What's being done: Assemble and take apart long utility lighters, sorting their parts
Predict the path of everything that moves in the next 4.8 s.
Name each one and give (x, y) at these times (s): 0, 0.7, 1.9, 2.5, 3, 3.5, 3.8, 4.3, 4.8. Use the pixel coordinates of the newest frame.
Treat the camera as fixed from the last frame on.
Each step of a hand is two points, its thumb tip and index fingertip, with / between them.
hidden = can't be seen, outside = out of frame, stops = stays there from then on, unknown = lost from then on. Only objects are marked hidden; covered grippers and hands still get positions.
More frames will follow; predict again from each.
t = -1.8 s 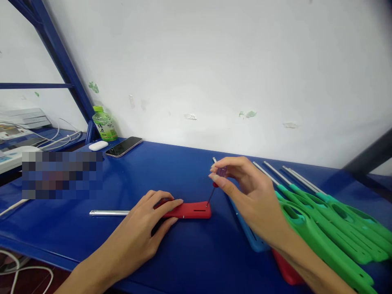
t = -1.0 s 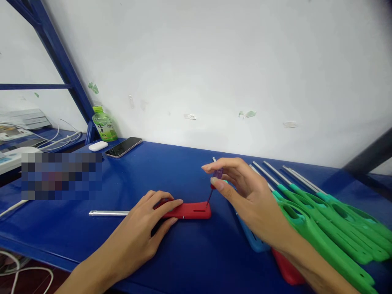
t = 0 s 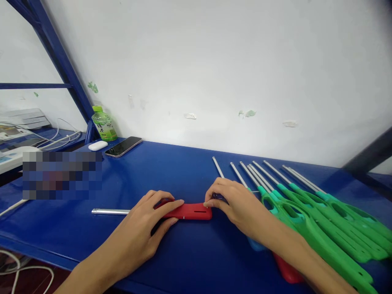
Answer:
red utility lighter body: (189, 212) (193, 213) (206, 201) (198, 218) (194, 230) (185, 233) (186, 235) stops
small purple screwdriver: (221, 194) (218, 208) (248, 192) (219, 212) (228, 210) (236, 209) (234, 213) (234, 214) (236, 220)
teal lighter trigger: hidden (175, 208) (188, 202) (183, 214) (180, 226) (180, 231) (180, 232) stops
metal nozzle tube with wires: (121, 212) (123, 206) (152, 209) (146, 206) (147, 213) stops
left hand: (172, 214)/(186, 204) (175, 216)/(185, 192) (156, 211)/(164, 214) (159, 210)/(156, 213) (163, 219)/(166, 220) (162, 221)/(165, 221) (162, 220)/(165, 220) (160, 219)/(169, 222) (161, 219)/(165, 224)
right hand: (206, 199)/(206, 206) (191, 220)/(199, 211) (215, 205)/(223, 200) (201, 229)/(202, 223) (198, 247)/(203, 231) (169, 250)/(182, 227) (175, 239)/(187, 232) (159, 255)/(180, 227) (175, 232)/(184, 231)

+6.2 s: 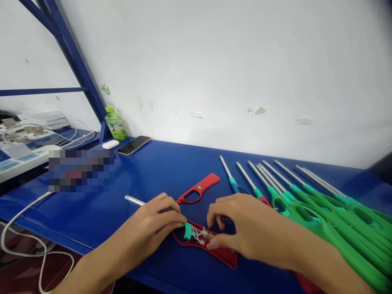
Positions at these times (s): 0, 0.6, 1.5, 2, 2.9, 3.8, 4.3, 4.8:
red utility lighter body: (208, 242) (200, 236) (207, 235) (206, 238) (206, 238) (195, 234) (193, 234) (190, 232)
small purple screwdriver: (227, 222) (273, 211) (251, 207) (228, 228) (268, 209) (268, 215) (270, 216) (267, 215)
teal lighter trigger: (188, 231) (171, 201) (167, 200) stops
clear fuel tank: (211, 237) (219, 237) (231, 208) (207, 221) (208, 216) (203, 218) stops
metal nozzle tube with wires: (140, 203) (140, 203) (131, 222) (129, 223) (157, 225) (139, 226) (140, 221) (170, 142)
small white plastic clip: hidden hidden (219, 208) (192, 222) (168, 218) stops
left hand: (179, 220)/(188, 228) (161, 196)/(168, 199) (183, 219)/(194, 228) (185, 220)/(194, 229) (165, 203)/(177, 208) (154, 224)/(164, 232) (161, 218)/(170, 226) (184, 146)/(184, 141)
right hand: (208, 245)/(213, 235) (218, 238)/(223, 242) (230, 207)/(221, 213) (205, 226)/(196, 229) (204, 217)/(201, 215) (201, 244)/(214, 242) (202, 243)/(214, 243) (200, 246)/(206, 234)

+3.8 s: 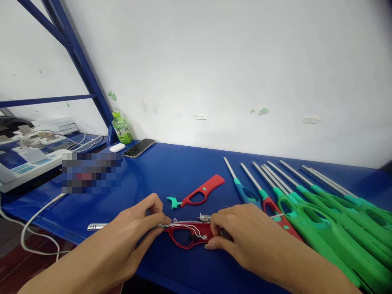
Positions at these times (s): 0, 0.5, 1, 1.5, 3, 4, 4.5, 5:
red utility lighter body: (201, 234) (200, 235) (197, 233) (195, 237) (223, 162) (219, 153) stops
small purple screwdriver: (274, 216) (277, 217) (273, 216) (270, 216) (279, 173) (263, 158) (269, 157) (265, 159)
red lighter cover half: (205, 189) (205, 189) (205, 189) (205, 189) (204, 183) (205, 176) (225, 156) (224, 150)
metal nozzle tube with wires: (147, 226) (149, 222) (174, 145) stops
left hand: (161, 225)/(171, 233) (168, 219)/(176, 226) (188, 148)/(188, 143) (188, 150)/(189, 144) (204, 190)/(199, 182) (203, 182)/(202, 174) (224, 159)/(225, 153) (224, 155)/(225, 149)
right hand: (207, 245)/(220, 244) (209, 244)/(220, 244) (206, 247)/(212, 235) (200, 247)/(205, 225) (233, 170)/(236, 162) (246, 153)/(250, 151) (254, 151)/(259, 149) (250, 155)/(255, 153)

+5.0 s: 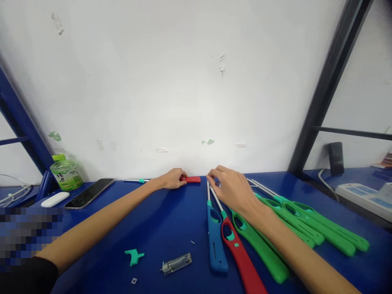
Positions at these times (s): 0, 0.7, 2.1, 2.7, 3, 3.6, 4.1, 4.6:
small purple screwdriver: (217, 183) hidden (239, 199) (253, 226) (258, 229) (262, 233) (225, 233) (210, 235)
teal lighter trigger: (134, 256) (132, 249) (116, 223) (105, 226) (98, 228) (78, 233) stops
clear fuel tank: (177, 264) (161, 265) (111, 220) stops
blue utility lighter: (216, 235) (216, 235) (216, 235) (213, 250) (212, 245) (211, 249) (122, 293) (152, 282)
left hand: (190, 183)/(190, 177) (137, 252)/(141, 252) (133, 232)/(138, 228) (134, 218)/(140, 213) (125, 217)/(137, 209) (115, 237)/(132, 232) outside/(137, 267) outside/(137, 275)
right hand: (206, 182)/(210, 179) (172, 263)/(172, 255) (183, 207)/(191, 202) (209, 224)/(203, 208) (212, 219)/(206, 204) (209, 223)/(210, 224) (153, 293)/(157, 290) (184, 206)/(196, 234)

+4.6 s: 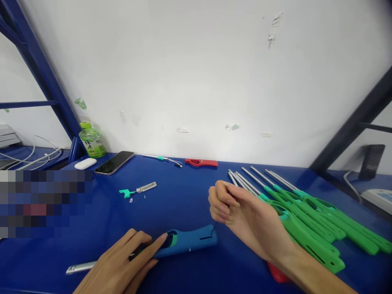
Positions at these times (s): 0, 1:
small purple screwdriver: (251, 213) (220, 211)
left hand: (150, 259)/(167, 234) (159, 259)/(168, 231)
right hand: (225, 183)/(237, 209) (218, 203)/(211, 209)

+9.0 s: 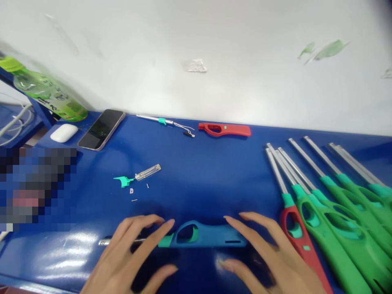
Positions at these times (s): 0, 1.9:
blue utility lighter: (205, 235) (211, 246)
left hand: (162, 245)/(167, 218) (159, 248)/(175, 243)

